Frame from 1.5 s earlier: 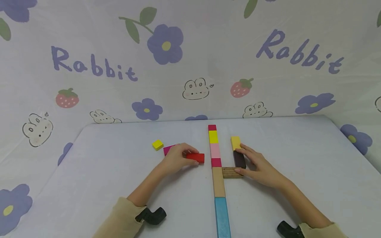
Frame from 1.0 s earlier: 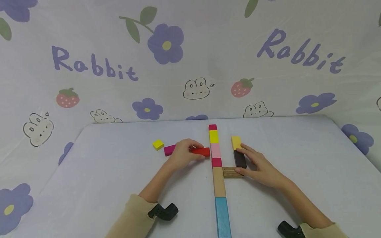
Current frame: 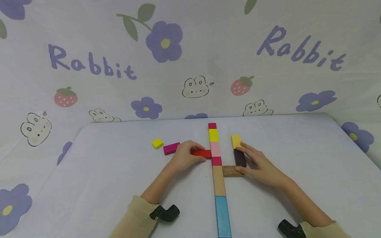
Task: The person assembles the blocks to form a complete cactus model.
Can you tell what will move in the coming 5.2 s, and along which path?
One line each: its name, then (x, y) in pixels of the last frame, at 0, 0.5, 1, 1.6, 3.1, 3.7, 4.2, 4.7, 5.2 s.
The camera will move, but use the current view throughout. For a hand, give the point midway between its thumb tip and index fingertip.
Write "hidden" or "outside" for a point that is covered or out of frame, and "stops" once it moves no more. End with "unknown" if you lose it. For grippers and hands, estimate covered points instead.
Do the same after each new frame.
magenta rectangular block: (171, 148) (171, 148) (171, 148) hidden (177, 153) (178, 152) (181, 144) (189, 139) (190, 140)
left hand: (207, 150) (207, 150) (207, 150) (199, 142) (184, 146) (184, 148) (187, 141) (194, 136) (194, 136)

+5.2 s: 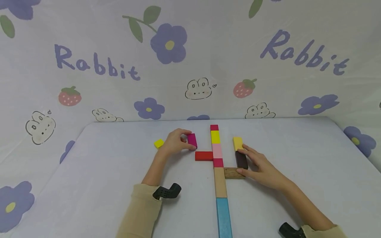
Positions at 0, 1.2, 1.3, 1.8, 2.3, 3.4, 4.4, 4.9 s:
small yellow square block: (159, 143) (159, 143) (159, 143) (159, 143) (159, 143) (162, 145) (169, 139) (179, 130)
left hand: (196, 137) (197, 140) (197, 140) (197, 140) (190, 135) (168, 141) (172, 137) (182, 129)

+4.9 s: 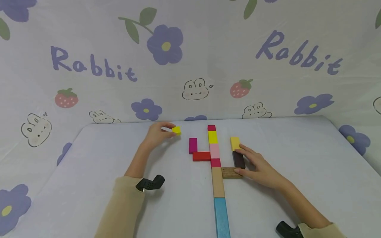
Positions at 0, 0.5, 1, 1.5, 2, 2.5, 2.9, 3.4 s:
small yellow square block: (176, 131) (184, 129) (189, 131) (190, 132) (193, 134) stops
left hand: (180, 129) (188, 127) (192, 130) (191, 129) (194, 131) stops

